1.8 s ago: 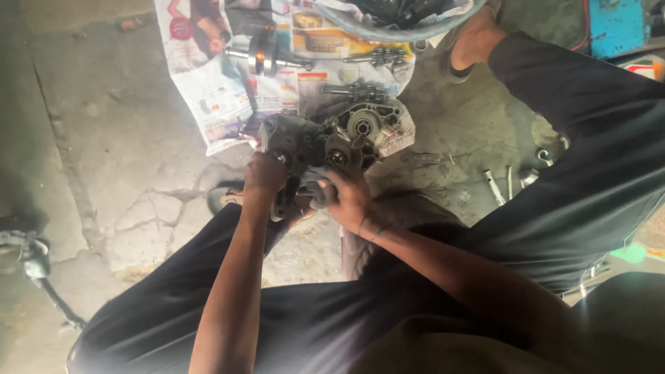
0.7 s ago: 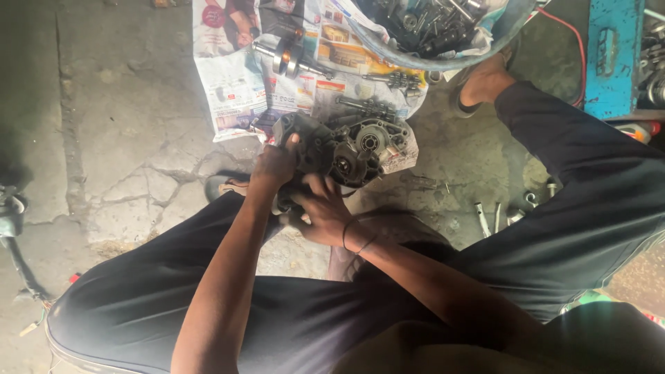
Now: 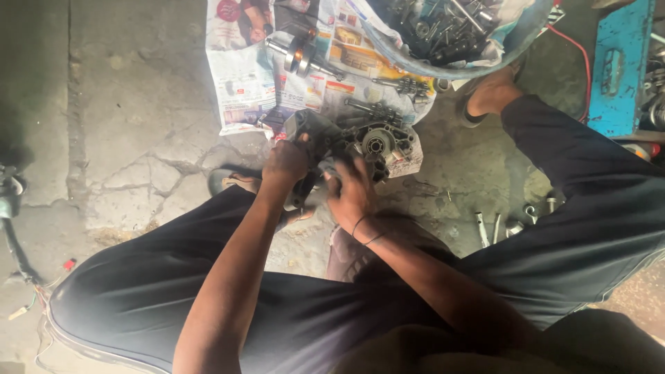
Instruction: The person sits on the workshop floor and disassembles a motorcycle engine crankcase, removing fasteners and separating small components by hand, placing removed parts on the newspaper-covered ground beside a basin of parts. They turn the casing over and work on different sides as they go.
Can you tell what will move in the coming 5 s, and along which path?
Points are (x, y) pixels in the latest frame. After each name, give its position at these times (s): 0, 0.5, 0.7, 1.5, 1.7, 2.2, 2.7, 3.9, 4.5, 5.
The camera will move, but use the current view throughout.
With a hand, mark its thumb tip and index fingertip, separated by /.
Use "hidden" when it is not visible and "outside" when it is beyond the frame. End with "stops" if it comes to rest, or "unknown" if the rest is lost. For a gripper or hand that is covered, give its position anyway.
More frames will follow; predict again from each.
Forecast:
grey metal crankcase half: (310, 151) (315, 157) (312, 156) (318, 170) (318, 168) (319, 168) (321, 169) (324, 174) (324, 172) (322, 160)
dark grey cleaning rag: (328, 175) (312, 190) (313, 179) (331, 154) (310, 143) (310, 141) (312, 142) (311, 146) (311, 141) (315, 141)
left hand: (304, 137)/(288, 154) (301, 138)/(287, 155) (299, 139)/(283, 156) (299, 145)/(291, 162) (299, 151)/(293, 161) (303, 151)/(293, 164) (308, 146)/(293, 163) (302, 144)/(290, 164) (302, 144)/(290, 161) (297, 152)/(293, 160)
right hand: (333, 180)/(329, 164) (322, 211)/(308, 190) (323, 204)/(310, 182) (329, 125)/(333, 113) (330, 153)/(326, 152) (333, 153)/(330, 149) (332, 156)/(331, 152) (318, 168)/(315, 167) (341, 161)/(341, 160) (321, 212)/(326, 164)

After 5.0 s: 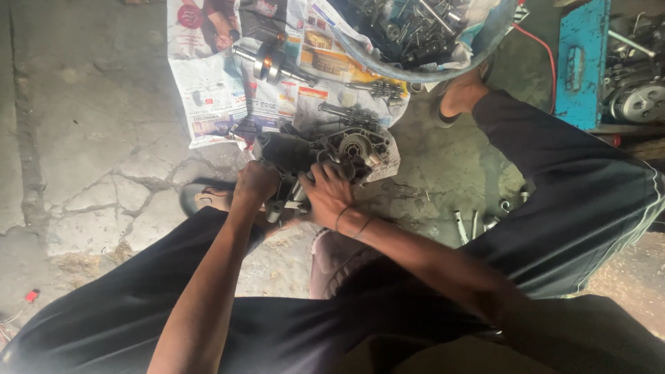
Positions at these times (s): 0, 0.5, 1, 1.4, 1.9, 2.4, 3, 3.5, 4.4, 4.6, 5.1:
grey metal crankcase half: (296, 175) (298, 176) (295, 177) (294, 175) (298, 169) (309, 151) (311, 171) (316, 163) (305, 162) (316, 161) (311, 159)
dark grey cleaning rag: (288, 154) (283, 156) (281, 158) (282, 156) (280, 152) hidden hidden (368, 141) (314, 183) (292, 194) (273, 221)
left hand: (270, 167)/(266, 175) (271, 170)/(274, 181) (274, 167)/(273, 178) (277, 165)/(274, 178) (312, 231)/(308, 168) (291, 187)/(293, 170) (302, 185)/(279, 177) (290, 165)/(269, 168) (286, 154)/(268, 140) stops
right hand: (298, 230)/(300, 179) (299, 210)/(297, 168) (300, 210)/(299, 170) (301, 211)/(300, 169) (298, 196)/(303, 167) (315, 194)/(305, 160) (327, 196)/(309, 149) (355, 139)/(367, 129) (320, 183)/(313, 171) (297, 206)/(285, 191) (274, 231)/(263, 225)

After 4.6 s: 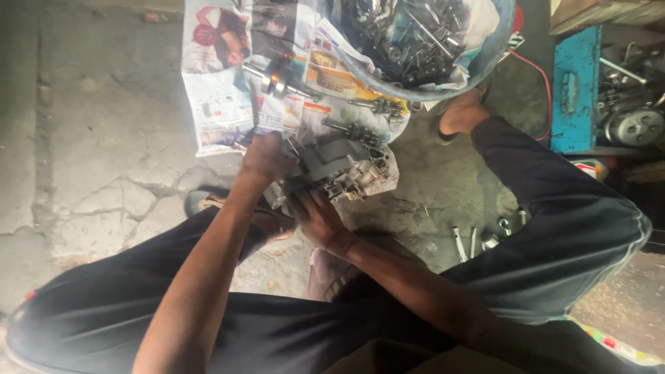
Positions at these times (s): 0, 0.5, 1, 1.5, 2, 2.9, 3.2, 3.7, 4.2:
dark grey cleaning rag: (298, 199) (279, 224) (353, 202) (330, 194) (339, 190) (345, 210) (350, 184) (342, 196) (357, 211)
right hand: (302, 211)/(291, 196) (279, 234)/(269, 227) (349, 206)/(346, 195) (318, 193)/(325, 187) (328, 192)/(345, 171) (347, 210)/(342, 187) (345, 183)/(356, 170) (340, 203)/(353, 172) (356, 211)/(357, 205)

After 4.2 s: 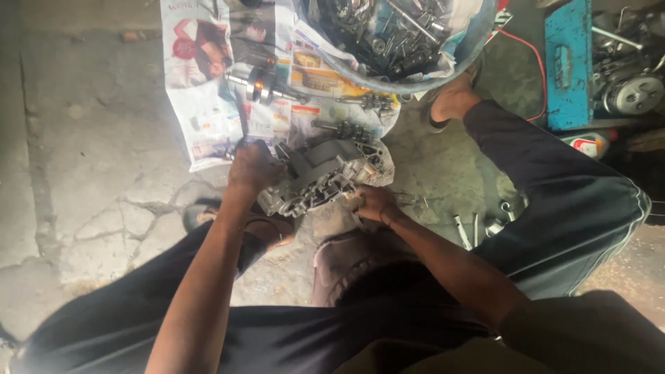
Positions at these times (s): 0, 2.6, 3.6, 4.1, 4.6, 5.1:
right hand: (357, 208)/(358, 202) (443, 98)/(442, 80) (444, 87)/(442, 85) (440, 85)/(438, 84) unknown

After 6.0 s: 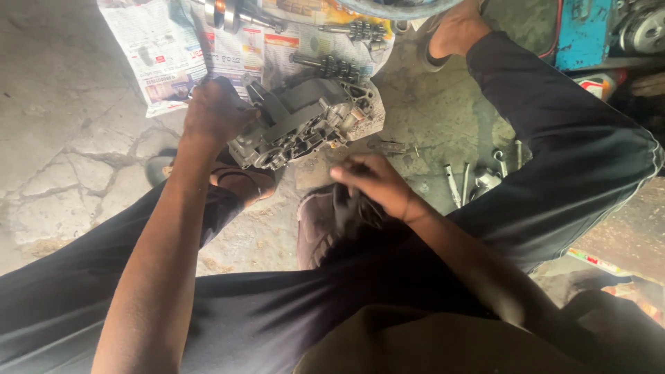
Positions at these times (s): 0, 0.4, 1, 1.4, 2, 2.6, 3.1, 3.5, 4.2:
grey metal crankcase half: (291, 123) (291, 123) (293, 126) (292, 127) (292, 127) (293, 129) (299, 134) (302, 121) (292, 118)
dark grey cleaning rag: (354, 203) (344, 192) (320, 143) (319, 141) (348, 122) (332, 121) (364, 170) stops
thin metal pick: hidden hidden hidden hidden hidden hidden hidden (399, 145) (392, 105)
left hand: (256, 113)/(234, 105) (256, 116)/(232, 106) (259, 120)/(240, 114) (260, 121)/(238, 111) (262, 119)/(236, 106) (266, 122)/(238, 107) (259, 120)/(238, 110) (262, 116)/(240, 110) (253, 97)/(226, 94)
right hand: (333, 185)/(337, 190) (330, 163)/(330, 162) (310, 141)/(310, 138) (311, 141)/(312, 139) (366, 108)/(374, 94) (330, 145)/(312, 120) (369, 153)/(371, 143) (400, 140)/(401, 139) (384, 103)/(385, 108)

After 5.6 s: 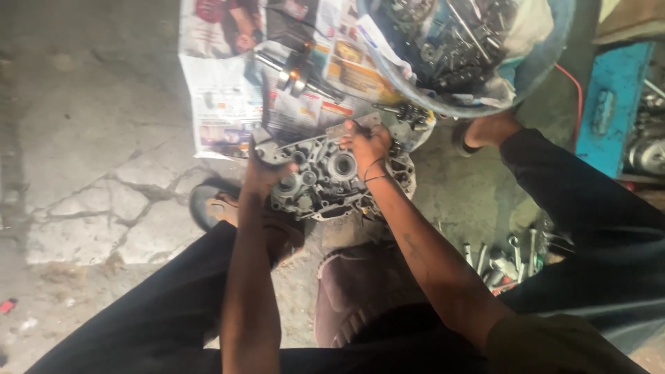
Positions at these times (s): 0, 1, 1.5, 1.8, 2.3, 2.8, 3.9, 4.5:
thin metal pick: (359, 129) hidden hidden hidden (330, 135) (325, 150) (322, 135) (315, 137)
left hand: (293, 166)/(253, 135) (292, 150)/(280, 145) (291, 148)/(279, 137) (317, 157)/(280, 134) (309, 154)/(280, 136) (309, 158)/(272, 139) (308, 159)/(276, 137) (307, 164)/(278, 147)
right hand: (346, 122)/(350, 124) (313, 129)/(318, 139) (311, 117)/(317, 123) (312, 124)/(317, 123) (313, 131)/(319, 135) (311, 152)/(311, 147) (309, 142)/(309, 140) (303, 143)/(307, 143)

